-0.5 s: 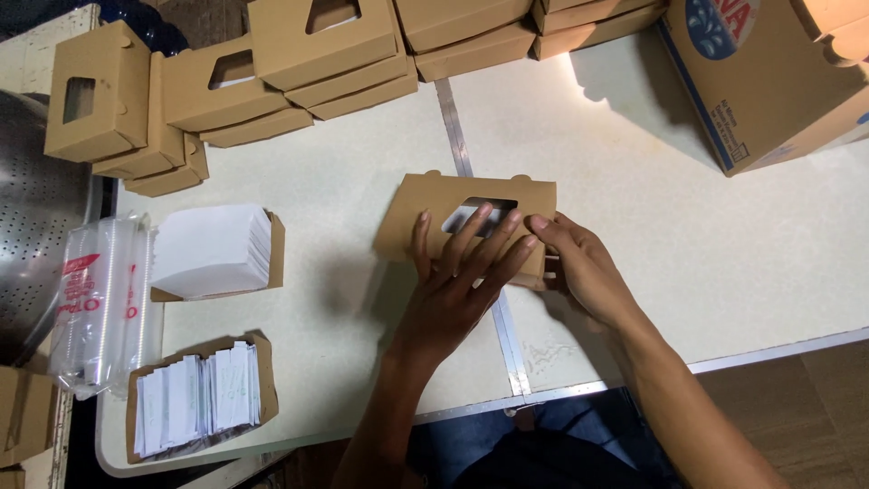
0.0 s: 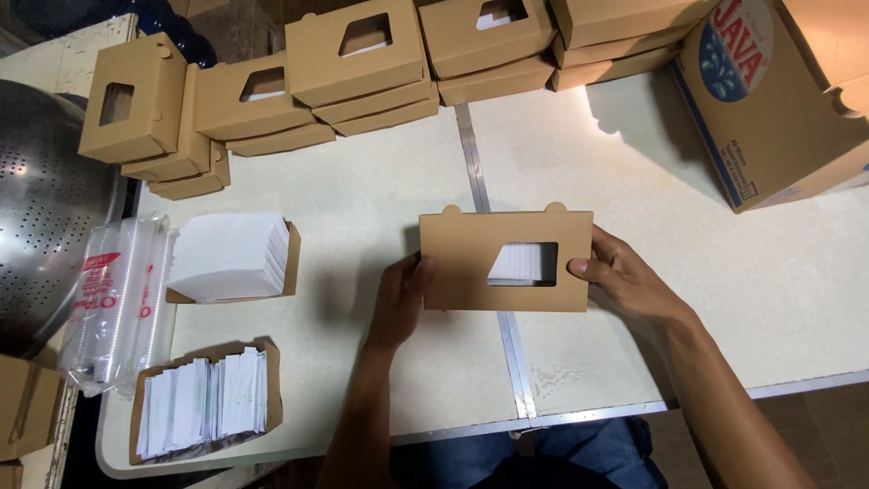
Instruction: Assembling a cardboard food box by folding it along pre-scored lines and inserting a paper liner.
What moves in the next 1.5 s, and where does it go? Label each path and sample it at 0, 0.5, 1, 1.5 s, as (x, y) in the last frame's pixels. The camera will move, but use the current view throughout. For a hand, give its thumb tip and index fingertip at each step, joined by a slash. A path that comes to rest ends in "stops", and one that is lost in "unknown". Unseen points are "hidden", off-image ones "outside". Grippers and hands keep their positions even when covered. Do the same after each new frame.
brown cardboard food box with window: (505, 261) (466, 219) outside (481, 2)
left hand: (433, 256)/(426, 293) (392, 240)/(430, 259) (382, 238)/(422, 237) (390, 237)/(430, 240)
right hand: (568, 260)/(546, 214) (522, 234)/(509, 222) outside outside

